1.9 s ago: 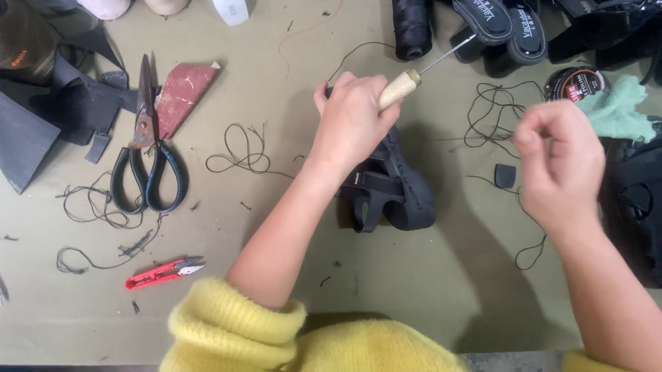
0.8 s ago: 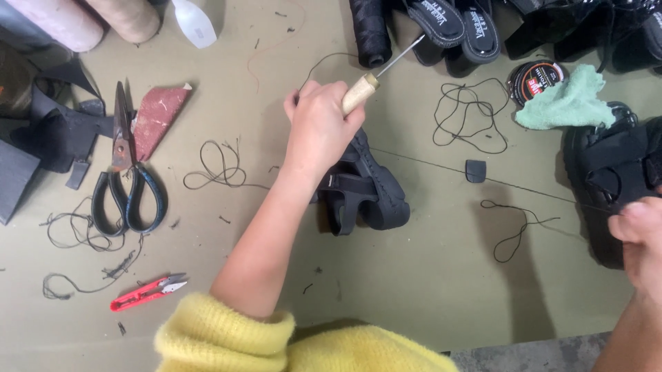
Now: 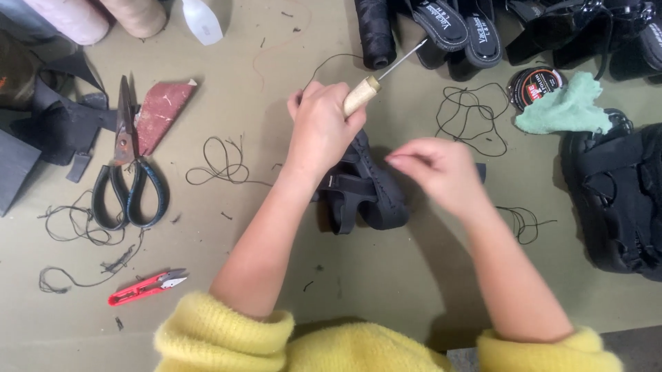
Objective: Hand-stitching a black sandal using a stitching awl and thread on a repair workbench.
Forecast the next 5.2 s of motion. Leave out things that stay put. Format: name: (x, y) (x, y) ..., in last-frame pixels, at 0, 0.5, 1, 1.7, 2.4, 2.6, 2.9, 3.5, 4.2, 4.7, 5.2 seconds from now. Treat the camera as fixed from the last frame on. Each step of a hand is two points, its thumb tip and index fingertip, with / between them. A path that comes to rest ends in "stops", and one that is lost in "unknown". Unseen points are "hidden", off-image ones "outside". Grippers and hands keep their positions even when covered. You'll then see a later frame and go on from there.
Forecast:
black strap sandal: (360, 183) (361, 180) (361, 183) (337, 216) (333, 205) (333, 205) (333, 205) (331, 203) (333, 196) (331, 203) (333, 222)
wooden-handled stitching awl: (367, 88) (370, 85) (371, 86) (267, 177) (319, 226) (322, 224) (321, 223) (324, 217) (334, 216) (330, 217) (312, 235)
black stitching thread: (391, 157) (513, 188) (472, 195) stops
left hand: (358, 111)/(350, 115) (359, 108)/(350, 113) (357, 107)/(347, 118) (291, 186)/(271, 197) (312, 245)/(305, 229) (315, 243)/(307, 230) (314, 242)/(294, 246) (321, 226)/(294, 238) (330, 225)/(307, 235) (325, 226)/(304, 237) (304, 245)/(297, 240)
right hand: (393, 160)/(390, 159) (617, 220)/(612, 214) (603, 205)/(599, 182) (363, 222)/(372, 184) (356, 241)/(355, 220) (360, 236)/(355, 220) (357, 239)/(353, 221) (353, 238)/(354, 217) (356, 233)/(352, 215) (355, 237)/(354, 220) (380, 214)/(382, 186)

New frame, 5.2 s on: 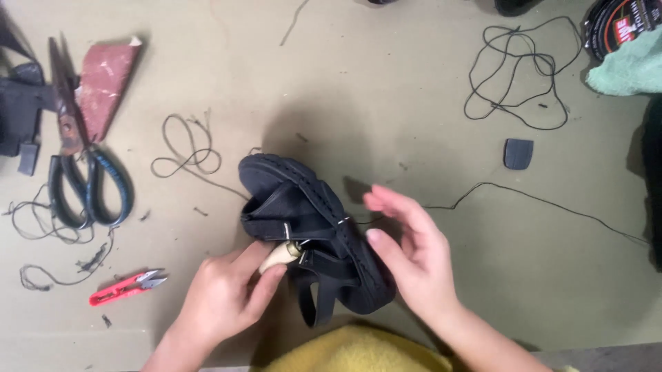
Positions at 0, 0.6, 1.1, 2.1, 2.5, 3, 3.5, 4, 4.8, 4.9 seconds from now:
black strap sandal: (316, 232) (304, 247) (300, 244) (298, 246) (299, 247) (301, 246) (302, 244) (304, 181) (297, 177) (296, 178)
wooden-handled stitching awl: (289, 251) (274, 263) (272, 261) (273, 262) (272, 262) (275, 260) (278, 257) (304, 198) (303, 209) (304, 212)
black stitching thread: (502, 187) (463, 157) (425, 185) (457, 142) (403, 154) (391, 204) (389, 218) (498, 247) stops
left hand: (277, 267)/(271, 257) (264, 273)/(263, 259) (266, 271)/(263, 260) (265, 273)/(263, 256) (264, 273)/(263, 258) (269, 274)/(266, 261) (270, 272)/(268, 257) (302, 219)/(293, 205) (290, 228)/(302, 233) (284, 228)/(309, 238)
right hand: (369, 236)/(373, 196) (468, 179)/(459, 176) (400, 179)/(394, 178) (458, 138)/(458, 132) (365, 168)/(371, 165) (333, 243)/(333, 231) (336, 250)/(327, 254) (330, 190)/(346, 166) (333, 165)/(340, 164) (331, 165)/(338, 166)

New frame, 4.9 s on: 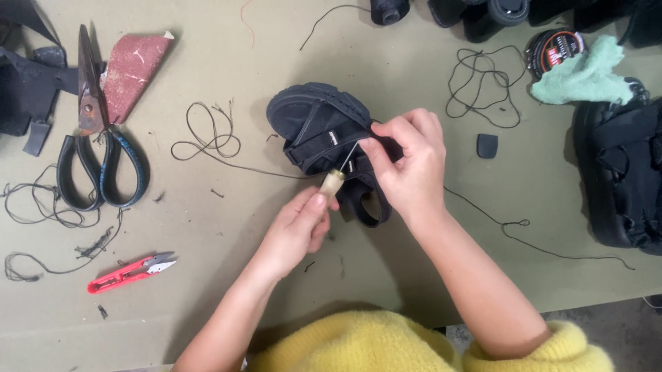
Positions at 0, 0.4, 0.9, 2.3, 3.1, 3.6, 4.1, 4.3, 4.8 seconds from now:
black strap sandal: (335, 145) (339, 143) (337, 152) (335, 154) (338, 154) (340, 156) (339, 159) (337, 169) (338, 171)
wooden-handled stitching awl: (334, 181) (326, 197) (299, 227) (310, 199) (311, 201) (29, 301) (92, 218) (114, 187) (260, 128)
black stitching thread: (488, 217) (499, 219) (498, 227) (493, 226) (494, 225) (213, 208) (212, 242) (236, 232) (367, 154)
left hand: (318, 192)/(335, 206) (319, 213)/(324, 231) (294, 243)/(284, 268) (302, 210)/(305, 222) (303, 210)/(306, 224) (114, 279)/(68, 324) (71, 281)/(13, 275) (198, 192)/(178, 174) (288, 135)/(286, 112)
right hand: (365, 134)/(373, 133) (367, 136)/(376, 135) (367, 146)/(377, 141) (363, 151)/(370, 142) (365, 151)/(372, 140) (368, 152)/(378, 150) (365, 157)/(374, 147) (361, 168)/(371, 155) (368, 158)/(365, 155)

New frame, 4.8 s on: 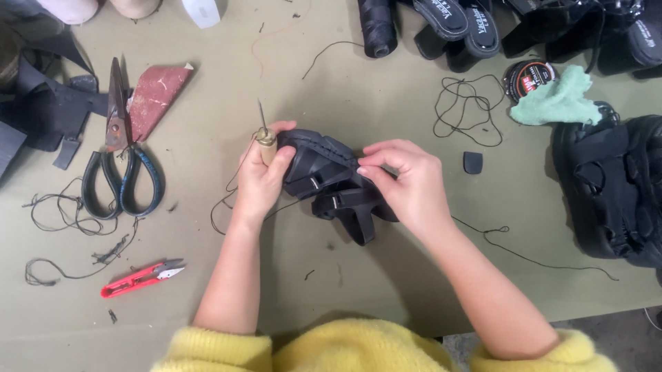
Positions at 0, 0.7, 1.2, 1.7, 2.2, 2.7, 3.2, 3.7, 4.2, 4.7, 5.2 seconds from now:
black strap sandal: (336, 181) (340, 177) (352, 179) (347, 177) (347, 179) (351, 185) (352, 188) stops
wooden-handled stitching awl: (267, 143) (269, 143) (276, 148) (275, 147) (276, 145) (278, 152) (273, 153) (274, 154) (275, 156) (274, 159) (274, 165)
black stitching thread: (362, 165) (364, 170) (376, 123) (383, 153) (368, 163) (371, 154) (381, 157) (374, 175) (384, 157) (370, 148) (372, 139)
left hand: (292, 149)/(290, 129) (295, 148)/(292, 128) (304, 153)/(300, 131) (302, 150)/(298, 131) (302, 150)/(298, 130) (306, 156)/(303, 138) (302, 155)/(300, 137) (304, 158)/(302, 140) (306, 158)/(302, 140) (305, 162)/(301, 144) (309, 165)/(305, 147)
right hand: (363, 168)/(360, 166) (361, 175)/(382, 176) (389, 108)/(379, 121) (358, 176)/(353, 121) (366, 165)/(376, 167) (372, 136)/(368, 156) (382, 147)/(391, 162) (374, 171)/(380, 186) (385, 144)/(394, 166) (373, 125)/(370, 149) (372, 114)/(384, 142)

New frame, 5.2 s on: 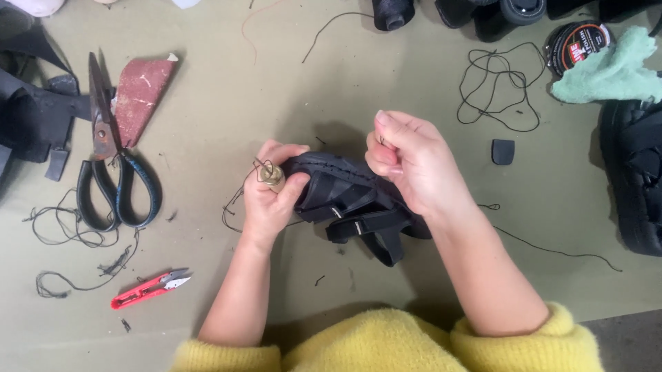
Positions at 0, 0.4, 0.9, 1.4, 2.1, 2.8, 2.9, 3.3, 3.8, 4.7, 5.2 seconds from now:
black strap sandal: (357, 202) (362, 200) (361, 202) (362, 203) (367, 204) (356, 200) (353, 199) (355, 188) (355, 185) (351, 185) (354, 178)
wooden-handled stitching awl: (270, 176) (276, 173) (273, 177) (272, 171) (274, 172) (274, 165) (267, 159) (298, 253) (256, 231) (266, 255) (300, 248)
black stitching thread: (381, 143) (379, 139) (395, 148) (404, 137) (486, 188) (512, 223) (510, 222) (265, 233) (299, 237) (300, 219) (301, 212)
left hand: (309, 174)/(304, 151) (314, 174)/(310, 153) (313, 176)/(308, 156) (311, 172)/(308, 152) (308, 169)/(310, 152) (309, 166)/(309, 145) (297, 160)/(295, 130) (301, 247)/(296, 214) (292, 218)/(295, 220) (316, 247)/(311, 266) (323, 249)/(316, 259)
right hand: (380, 115)/(395, 148) (376, 109)/(394, 137) (420, 92)/(420, 127) (438, 90)/(423, 126) (631, 146)/outside (376, 212)/(389, 166) (376, 205)/(394, 165) (388, 183)/(393, 162) (387, 179)/(391, 160) (384, 176)/(388, 160) (389, 162)/(389, 152)

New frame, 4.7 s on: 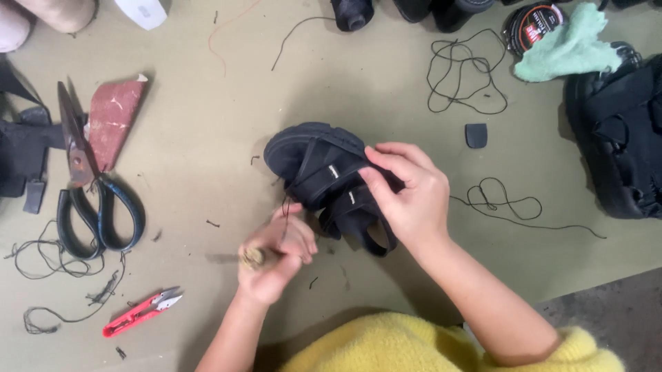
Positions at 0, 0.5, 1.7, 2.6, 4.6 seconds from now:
black strap sandal: (333, 181) (335, 173) (336, 175) (333, 185) (345, 203)
wooden-handled stitching awl: (255, 258) (290, 250) (302, 270) (258, 311) (241, 167)
black stitching thread: (286, 219) (286, 217) (282, 229) (287, 250) (517, 205)
left hand: (304, 245)/(302, 265) (313, 248)/(307, 258) (312, 255)/(316, 263) (279, 320)/(293, 299) (266, 181)/(268, 167)
right hand: (364, 168)/(366, 152) (368, 154)/(366, 145) (370, 159)/(369, 150) (366, 178)/(372, 157) (640, 195)/(630, 174)

